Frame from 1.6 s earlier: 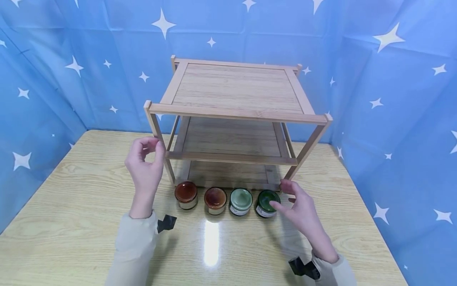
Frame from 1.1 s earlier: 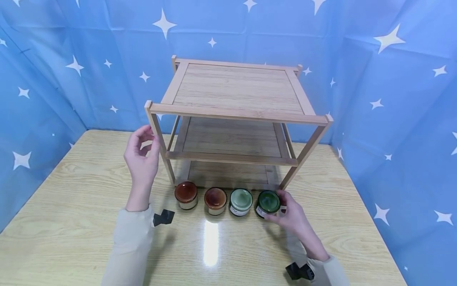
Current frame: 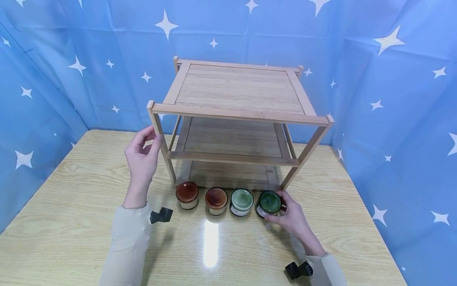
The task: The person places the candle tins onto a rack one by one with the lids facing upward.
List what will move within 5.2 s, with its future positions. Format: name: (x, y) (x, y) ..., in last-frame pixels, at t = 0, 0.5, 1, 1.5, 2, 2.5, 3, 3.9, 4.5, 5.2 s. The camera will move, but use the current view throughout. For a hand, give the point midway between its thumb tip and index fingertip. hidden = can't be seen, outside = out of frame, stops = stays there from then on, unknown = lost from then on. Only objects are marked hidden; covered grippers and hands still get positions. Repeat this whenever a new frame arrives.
dark green candle jar: (268, 204) (270, 203) (275, 196) (279, 190) (276, 180) (272, 169) (264, 160) (253, 136) (235, 117) (214, 89)
right hand: (274, 206) (275, 204) (279, 199) (283, 192) (280, 184) (278, 172) (273, 162) (261, 138) (244, 117) (219, 87)

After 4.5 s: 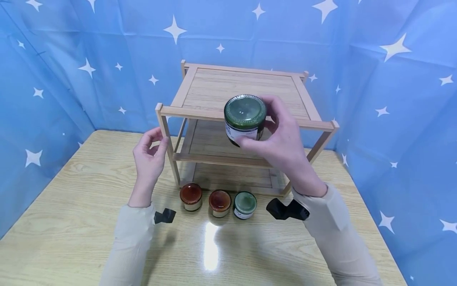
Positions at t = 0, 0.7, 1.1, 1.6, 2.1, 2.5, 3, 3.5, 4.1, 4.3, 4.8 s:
dark green candle jar: (245, 120) (224, 93) (212, 85) (206, 79) (203, 78) (201, 81) (203, 85) stops
right hand: (250, 120) (227, 91) (218, 84) (211, 81) (210, 76) (207, 75) (204, 74) (203, 73) (201, 75) (201, 75) (206, 76)

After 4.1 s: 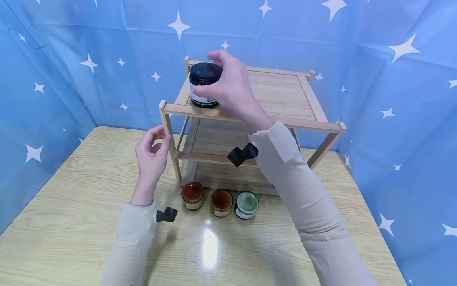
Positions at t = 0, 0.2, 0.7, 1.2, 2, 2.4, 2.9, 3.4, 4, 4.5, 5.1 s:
right hand: (206, 73) (206, 73) (211, 74) (226, 80) (242, 107) (249, 125) (260, 154) (259, 171) (258, 187) (258, 196) (256, 199)

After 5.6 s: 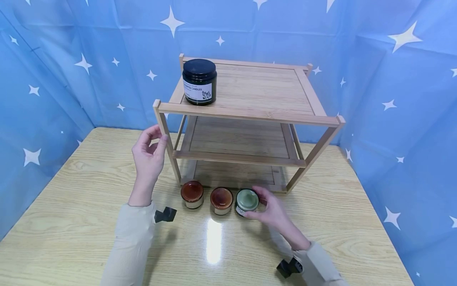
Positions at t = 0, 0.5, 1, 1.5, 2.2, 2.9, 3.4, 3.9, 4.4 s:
light green candle jar: (246, 203) (246, 203) (247, 202) (249, 199) (253, 192) (258, 179) (262, 167) (261, 157) (260, 141)
right hand: (254, 202) (253, 205) (253, 205) (255, 202) (259, 194) (263, 181) (267, 167) (268, 157) (265, 140)

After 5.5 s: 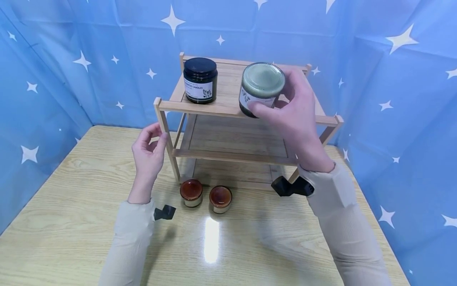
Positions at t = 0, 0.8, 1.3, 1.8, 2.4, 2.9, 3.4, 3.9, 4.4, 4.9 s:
light green candle jar: (261, 90) (255, 76) (254, 75) (253, 77) (251, 75) (246, 80) (241, 83) stops
right hand: (262, 87) (255, 73) (256, 75) (255, 76) (258, 69) (251, 71) (246, 74) (243, 75) (242, 74) (256, 78)

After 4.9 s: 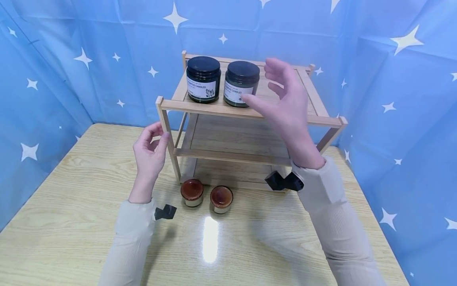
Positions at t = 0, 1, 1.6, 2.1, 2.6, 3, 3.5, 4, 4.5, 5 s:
right hand: (260, 78) (260, 145) (246, 173) (239, 185) (235, 194) (233, 198) (230, 199) (229, 200) (229, 202) (233, 200)

